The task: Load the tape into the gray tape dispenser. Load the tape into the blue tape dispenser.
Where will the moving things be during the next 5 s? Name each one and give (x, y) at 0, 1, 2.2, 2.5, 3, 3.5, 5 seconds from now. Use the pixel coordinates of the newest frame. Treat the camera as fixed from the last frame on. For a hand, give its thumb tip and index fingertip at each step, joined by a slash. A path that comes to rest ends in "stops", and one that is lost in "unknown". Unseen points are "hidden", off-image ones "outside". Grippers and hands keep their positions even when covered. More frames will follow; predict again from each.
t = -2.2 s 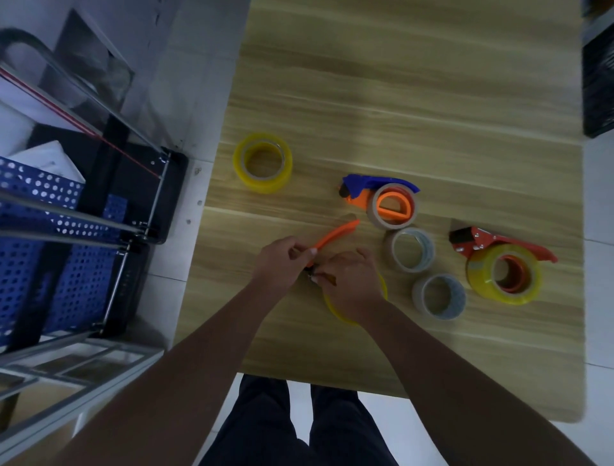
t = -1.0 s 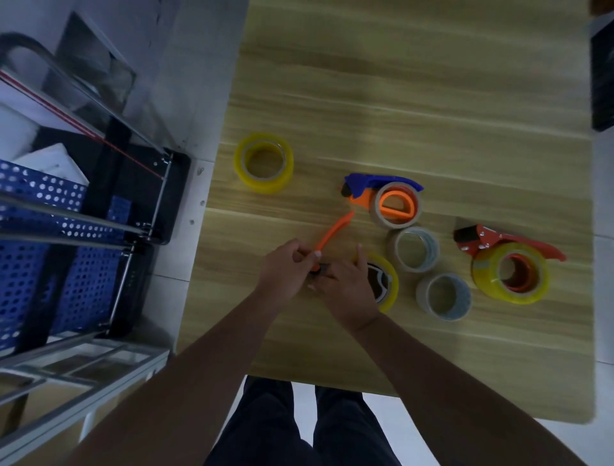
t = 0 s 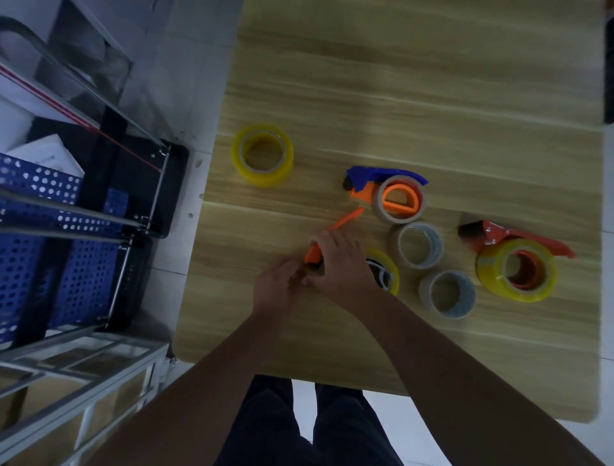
gray tape dispenser with orange handle: (334, 252) (327, 250) (342, 259) (362, 279) (411, 286) (530, 227) (530, 227)
yellow tape roll: (369, 277) (355, 266) (353, 276) (368, 303) (423, 310) (529, 247) (529, 247)
white empty tape core: (418, 245) (418, 245) (418, 245) (418, 245) (418, 245) (421, 243) (315, 275)
white empty tape core: (447, 294) (447, 294) (447, 294) (447, 294) (447, 294) (481, 310) (402, 312)
left hand: (305, 280)/(306, 271) (299, 265)/(289, 266) (321, 243)/(342, 236) (351, 263)/(362, 252) (345, 254)/(348, 246) (414, 256)/(407, 239) (306, 305)/(303, 297)
right hand: (303, 281)/(311, 242) (338, 297)/(362, 242) (355, 311)/(362, 245) (361, 335)/(358, 266) (413, 342)/(417, 274) (501, 360)/(492, 327) (399, 346)/(394, 337)

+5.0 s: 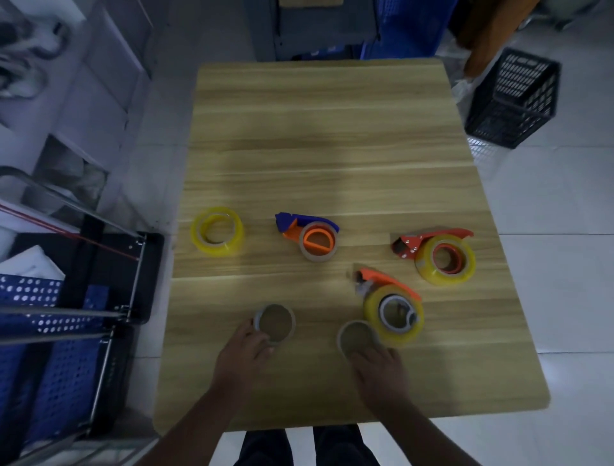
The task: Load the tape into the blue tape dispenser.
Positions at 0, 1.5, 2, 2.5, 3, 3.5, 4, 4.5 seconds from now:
blue and orange tape dispenser: (305, 231) (305, 231) (292, 250) (293, 303) (291, 301) stops
brown empty tape core: (319, 241) (319, 241) (308, 261) (313, 314) (314, 314) (312, 305) (365, 324) (366, 324)
white empty tape core: (274, 323) hidden (362, 265) stops
white empty tape core: (358, 340) (401, 276) stops
left hand: (271, 352)/(267, 345) (282, 317)/(278, 312) (240, 327)/(241, 318) (286, 303)/(280, 289) (284, 294)/(276, 289) (284, 297)/(278, 296) (276, 289)/(269, 289) (234, 258)/(222, 237)
right hand: (356, 371)/(352, 364) (332, 261)/(344, 238) (300, 271)/(304, 234) (303, 335)/(314, 284) (305, 332)/(332, 293) (304, 325)/(325, 281) (352, 344)/(380, 307) (367, 339)/(388, 306)

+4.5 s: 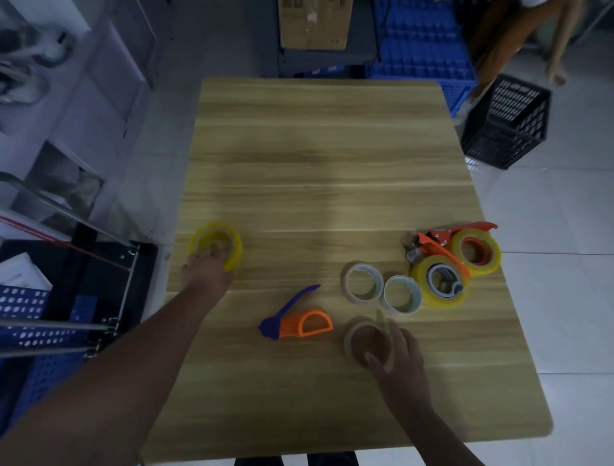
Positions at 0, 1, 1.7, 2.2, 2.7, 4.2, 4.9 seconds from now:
yellow tape roll: (216, 247) (315, 289) (325, 311) (315, 305) (298, 351) stops
left hand: (232, 272)/(220, 250) (297, 323)/(304, 290) (313, 329)/(304, 289) (303, 330)/(296, 289) (311, 308)/(316, 307) (291, 310)/(301, 321) (292, 308)/(304, 317)
right hand: (367, 360)/(389, 325) (325, 284)/(329, 266) (339, 311)/(343, 291) (332, 326)/(339, 295) (319, 304)/(309, 301) (323, 322)/(311, 315) (330, 317)/(324, 318)

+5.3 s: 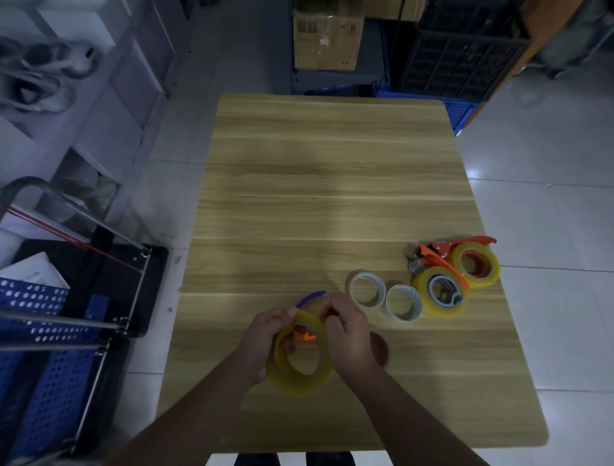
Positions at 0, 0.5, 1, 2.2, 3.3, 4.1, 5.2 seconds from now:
yellow tape roll: (300, 352) (300, 350) (306, 332) (302, 332) (311, 348) (318, 357) (320, 356)
left hand: (297, 311)/(305, 320) (296, 310)/(302, 319) (307, 320)/(304, 305) (318, 372)/(312, 334) (307, 394)/(320, 359) (315, 382)/(330, 371) (315, 382)/(324, 375)
right hand: (330, 319)/(323, 318) (328, 319)/(320, 317) (338, 306)/(328, 303) (336, 307)/(326, 306) (335, 315)/(318, 310) (337, 316)/(323, 317) (349, 317)/(342, 322)

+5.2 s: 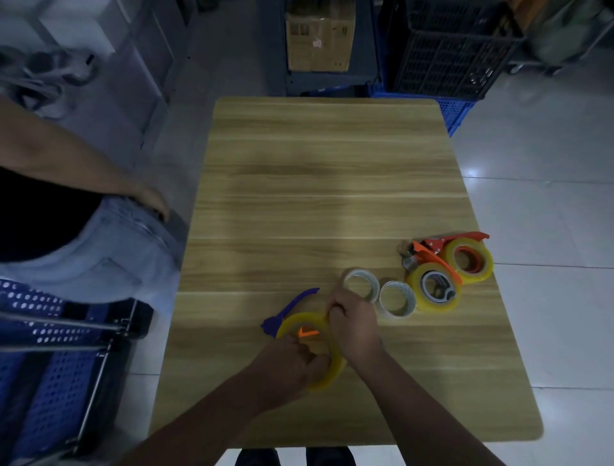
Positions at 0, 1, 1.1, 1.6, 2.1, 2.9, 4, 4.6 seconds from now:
yellow tape roll: (311, 350) (300, 344) (299, 344) (298, 340) (289, 334) (289, 334) (294, 345) (311, 379)
left hand: (306, 376)/(315, 368) (293, 373)/(308, 358) (292, 373)/(309, 358) (296, 365)/(308, 355) (283, 357)/(291, 353) (285, 368)/(300, 350) (320, 375)/(310, 348) (308, 331)/(313, 320)
right hand: (339, 312)/(332, 317) (328, 308)/(317, 311) (327, 309)/(317, 313) (327, 306)/(317, 308) (313, 309)/(313, 310) (323, 303)/(319, 309) (331, 306)/(323, 309) (323, 312)/(318, 321)

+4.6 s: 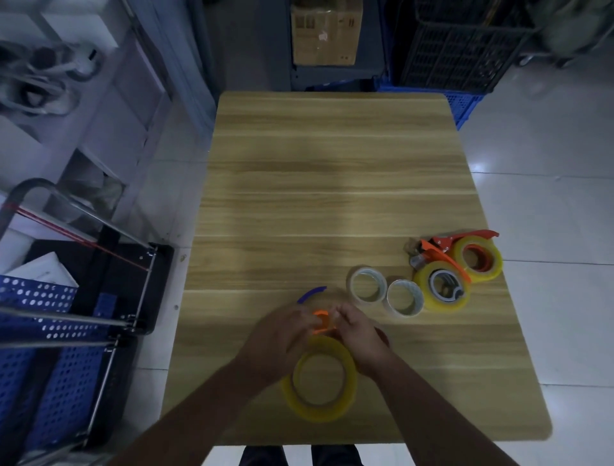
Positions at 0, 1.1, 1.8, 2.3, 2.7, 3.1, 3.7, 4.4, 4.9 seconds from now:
blue and orange tape dispenser: (313, 315) (313, 315) (298, 313) (293, 315) (288, 318) (281, 317) (279, 319) (278, 317) (292, 317)
yellow tape roll: (319, 379) (318, 343) (321, 325) (317, 328) stops
left hand: (317, 332)/(322, 320) (294, 312)/(287, 316) (289, 339)/(281, 344) (284, 340)/(274, 342) (281, 339)/(270, 333) (282, 342)/(261, 326) (272, 337)/(269, 318) (253, 332)/(262, 311) (284, 331)/(291, 302)
right hand: (331, 312)/(326, 320) (324, 329)/(326, 303) (335, 312)/(330, 297) (331, 324)/(329, 294) (308, 327)/(308, 306) (284, 345)/(289, 319) (285, 349)/(289, 305) (294, 353)/(294, 298) (315, 357)/(316, 294)

